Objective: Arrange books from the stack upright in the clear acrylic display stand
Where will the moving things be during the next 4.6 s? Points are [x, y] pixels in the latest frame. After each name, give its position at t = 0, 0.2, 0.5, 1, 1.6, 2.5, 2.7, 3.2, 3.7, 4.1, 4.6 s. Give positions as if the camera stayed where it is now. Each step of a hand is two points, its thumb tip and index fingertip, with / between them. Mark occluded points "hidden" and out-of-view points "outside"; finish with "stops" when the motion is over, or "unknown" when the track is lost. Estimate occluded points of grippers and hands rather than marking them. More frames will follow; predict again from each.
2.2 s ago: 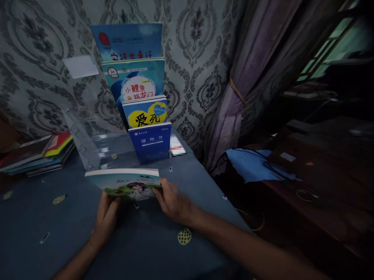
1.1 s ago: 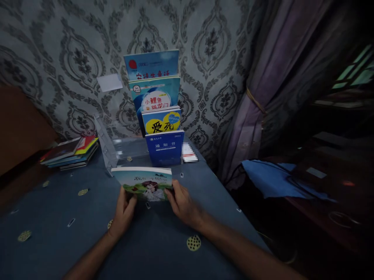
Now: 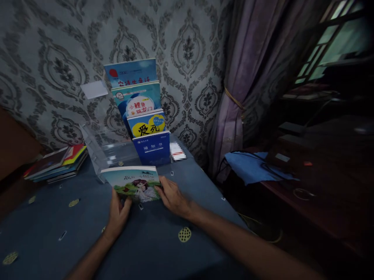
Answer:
light green book with girl illustration: [134, 185] [133, 183] [141, 172] [153, 172] [155, 176] [157, 154] [156, 147] [155, 146] [155, 152] stops
left hand: [130, 193]/[125, 185] [131, 193]/[126, 185] [139, 183]/[135, 177] [145, 182]/[143, 179] [143, 183]/[143, 181] [142, 165]/[142, 160] [140, 158]/[140, 154] [142, 158]/[141, 155] [143, 159]/[141, 156] [141, 159]/[141, 158] [139, 159]/[143, 158]
right hand: [156, 187]/[152, 183] [158, 185]/[151, 180] [165, 175]/[159, 167] [169, 173]/[167, 168] [169, 174]/[166, 172] [168, 156]/[169, 154] [166, 149]/[168, 145] [165, 148]/[166, 143] unknown

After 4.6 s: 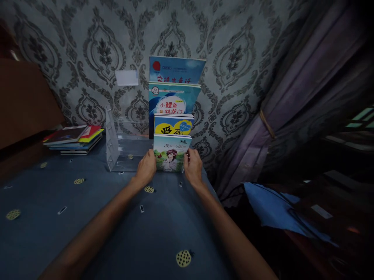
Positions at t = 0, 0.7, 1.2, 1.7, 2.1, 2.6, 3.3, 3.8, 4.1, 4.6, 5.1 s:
left hand: [152, 158]/[155, 158] [152, 158]/[153, 156] [153, 158]/[153, 155] [154, 157]/[155, 153] [153, 157]/[154, 154] [155, 156]/[153, 149] [151, 160]/[149, 147] [110, 180]/[118, 176] [71, 152]/[73, 146] [70, 144]/[74, 138] [71, 151]/[73, 145]
right hand: [186, 155]/[182, 152] [186, 155]/[182, 152] [185, 155]/[186, 146] [184, 155]/[186, 144] [184, 155]/[185, 145] [186, 156]/[187, 147] [184, 172]/[185, 165] [141, 194]/[137, 190] [139, 196]/[134, 196] [139, 196]/[134, 199] [140, 197]/[134, 200]

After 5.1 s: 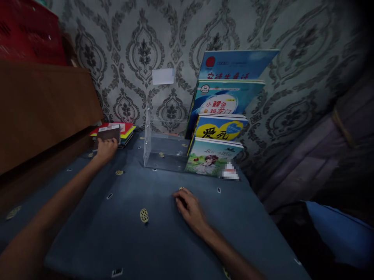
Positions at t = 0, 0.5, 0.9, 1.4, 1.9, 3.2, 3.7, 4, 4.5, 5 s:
book with blue-purple front and dark brown back: [108, 136] [111, 155] [114, 168] [114, 170] [127, 187] [178, 211] [178, 212] [178, 215] [178, 215] [172, 232]
left hand: [113, 145]/[114, 140] [118, 165]/[119, 158] [125, 174]/[122, 173] [114, 157]/[114, 156] [122, 171]/[118, 172] [167, 196]/[173, 188] [167, 196]/[172, 188] [167, 197]/[170, 188] [166, 195]/[168, 189] [163, 179]/[161, 180]
right hand: [178, 198]/[172, 199] [177, 199]/[172, 200] [177, 199]/[172, 200] [177, 200]/[171, 201] [178, 200]/[172, 200] [174, 211]/[168, 195] [183, 211]/[182, 194] [189, 208]/[185, 195] [194, 205]/[188, 199] [185, 216]/[180, 214]

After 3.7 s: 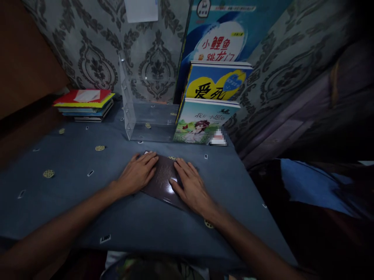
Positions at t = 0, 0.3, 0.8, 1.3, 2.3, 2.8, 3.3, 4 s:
book with blue-purple front and dark brown back: [165, 180] [165, 182] [165, 183] [159, 198] [156, 191] [157, 189] [143, 191] [141, 188]
left hand: [154, 167]/[159, 159] [153, 167]/[157, 159] [153, 166]/[155, 159] [149, 150]/[147, 152] [144, 159]/[146, 160] [148, 162]/[147, 163] [162, 166]/[153, 163] [168, 178]/[162, 173]
right hand: [170, 179]/[169, 163] [176, 175]/[172, 164] [181, 172]/[175, 167] [172, 183]/[168, 181] [150, 168]/[145, 159] [174, 168]/[170, 160] [178, 168]/[172, 165] [183, 164]/[174, 161]

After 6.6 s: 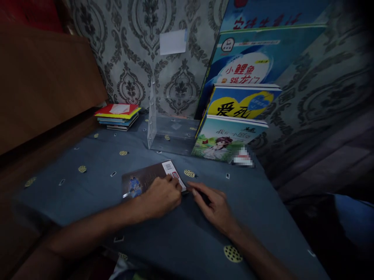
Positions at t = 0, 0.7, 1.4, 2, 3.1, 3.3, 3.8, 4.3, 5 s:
book with blue-purple front and dark brown back: [153, 184] [153, 190] [171, 186] [173, 183] stops
left hand: [180, 196]/[177, 191] [162, 174]/[164, 166] [160, 165]/[160, 164] [186, 222]/[185, 200] [184, 216]/[185, 205] [184, 217]/[184, 205] [184, 214]/[186, 205] [185, 216]/[186, 206] [175, 221]/[184, 211]
right hand: [193, 190]/[183, 184] [190, 193]/[180, 187] [184, 166]/[180, 160] [195, 188]/[186, 181] [200, 201]/[190, 199] [200, 202]/[190, 199] [200, 202]/[192, 201] [201, 207]/[190, 205] [199, 233]/[186, 216]

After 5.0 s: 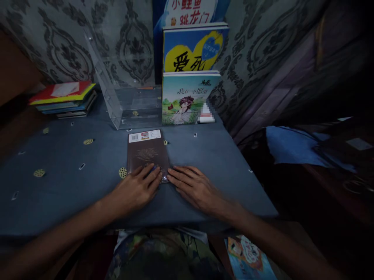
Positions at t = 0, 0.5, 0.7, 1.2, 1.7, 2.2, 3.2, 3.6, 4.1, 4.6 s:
book with blue-purple front and dark brown back: [147, 156] [146, 158] [145, 158] [145, 158] [158, 150] [146, 143] [138, 163] [137, 159] stops
left hand: [155, 186]/[162, 175] [123, 175]/[144, 170] [125, 175]/[144, 170] [128, 170]/[145, 165] [140, 148]/[141, 148] [119, 115]/[132, 123] [150, 150]/[150, 147] [159, 164]/[156, 154] [159, 161]/[157, 156] [159, 161]/[155, 156]
right hand: [176, 187]/[163, 178] [172, 183]/[163, 176] [166, 176]/[158, 167] [165, 180]/[158, 165] [171, 170]/[165, 149] [158, 153]/[159, 158] [170, 151]/[163, 151] [171, 149]/[164, 145] [174, 144]/[167, 139] [170, 150]/[163, 145]

